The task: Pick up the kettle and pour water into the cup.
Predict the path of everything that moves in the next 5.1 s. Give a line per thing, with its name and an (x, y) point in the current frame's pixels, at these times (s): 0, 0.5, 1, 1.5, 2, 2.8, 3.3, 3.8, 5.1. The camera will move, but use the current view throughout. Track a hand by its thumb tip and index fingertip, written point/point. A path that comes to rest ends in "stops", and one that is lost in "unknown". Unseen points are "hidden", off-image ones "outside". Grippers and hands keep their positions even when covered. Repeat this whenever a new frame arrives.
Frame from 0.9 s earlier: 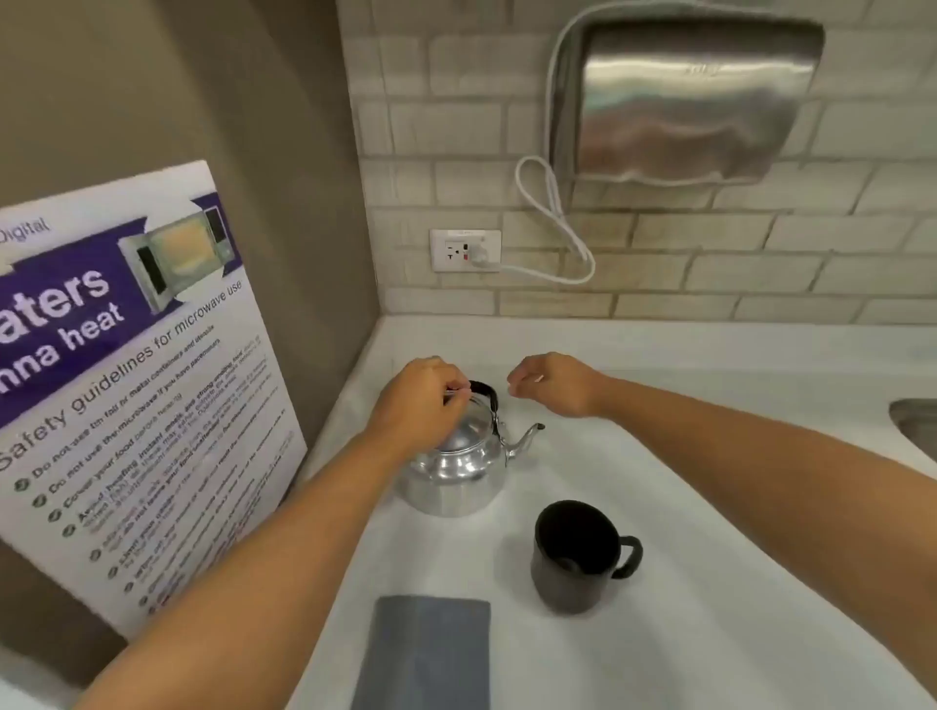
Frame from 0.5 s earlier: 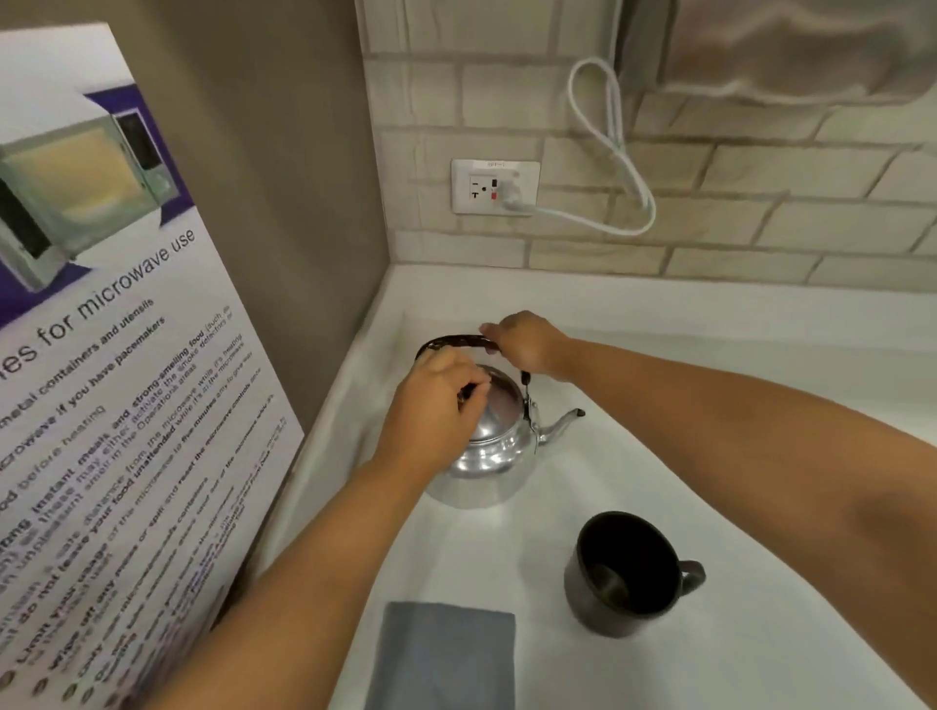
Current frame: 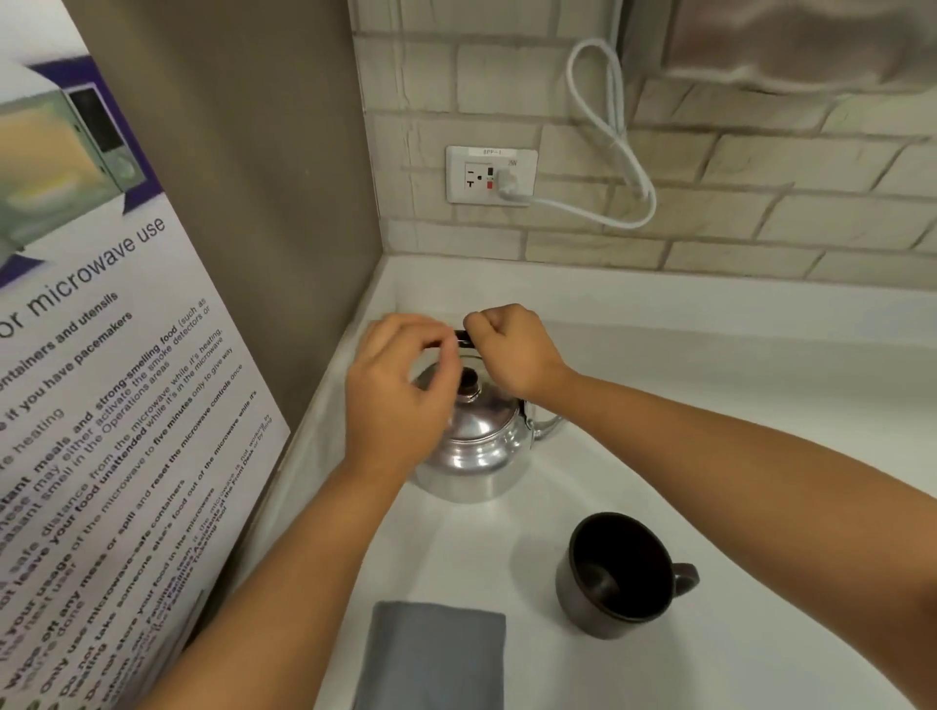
silver kettle with black handle: (473, 436) (465, 433) (443, 598) (466, 602) (486, 603) (474, 577) (479, 578) (475, 604) (459, 416)
left hand: (445, 340)/(449, 336) (401, 248)/(384, 329) (378, 377)/(364, 473) (471, 369)/(428, 451) (555, 363)/(498, 426) (605, 336)/(525, 389) (622, 333)/(529, 377) (528, 348)/(467, 413) (414, 297)/(403, 341)
right hand: (471, 318)/(496, 345) (509, 229)/(521, 294) (671, 525)/(671, 576) (669, 539)/(676, 584) (666, 533)/(672, 580) (667, 535)/(676, 583) (667, 537)/(670, 582) (666, 536)/(671, 582) (459, 311)/(474, 320)

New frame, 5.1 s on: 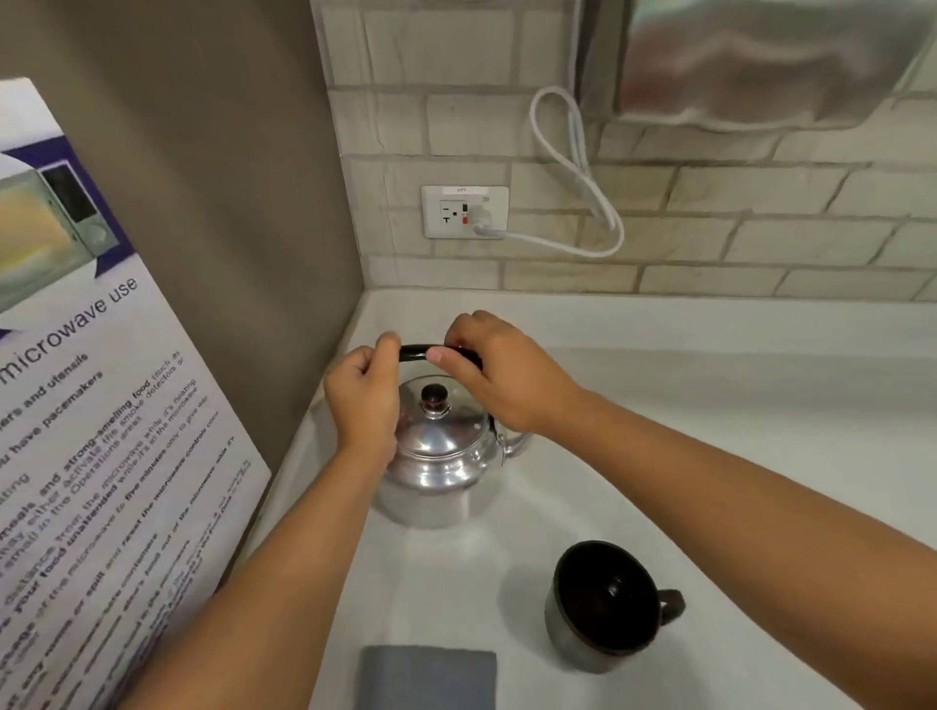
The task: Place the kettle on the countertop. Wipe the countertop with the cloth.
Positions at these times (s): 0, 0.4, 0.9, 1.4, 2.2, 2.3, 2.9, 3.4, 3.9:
gray folded cloth: (427, 681) (427, 681) (427, 681) (427, 681) (418, 578) (456, 571) outside (704, 705) (678, 543)
left hand: (392, 334)/(382, 377) (398, 339)/(390, 384) (426, 339)/(397, 390) (421, 326)/(396, 351) (473, 587)/(445, 534) (517, 581)/(486, 533) outside outside (527, 682)/(506, 621)
right hand: (434, 347)/(450, 354) (436, 355)/(452, 363) (444, 356)/(475, 393) (486, 332)/(491, 350) (691, 667)/(688, 598) (692, 670)/(689, 600) (693, 670)/(688, 601) outside/(751, 661) (669, 585)/(672, 522)

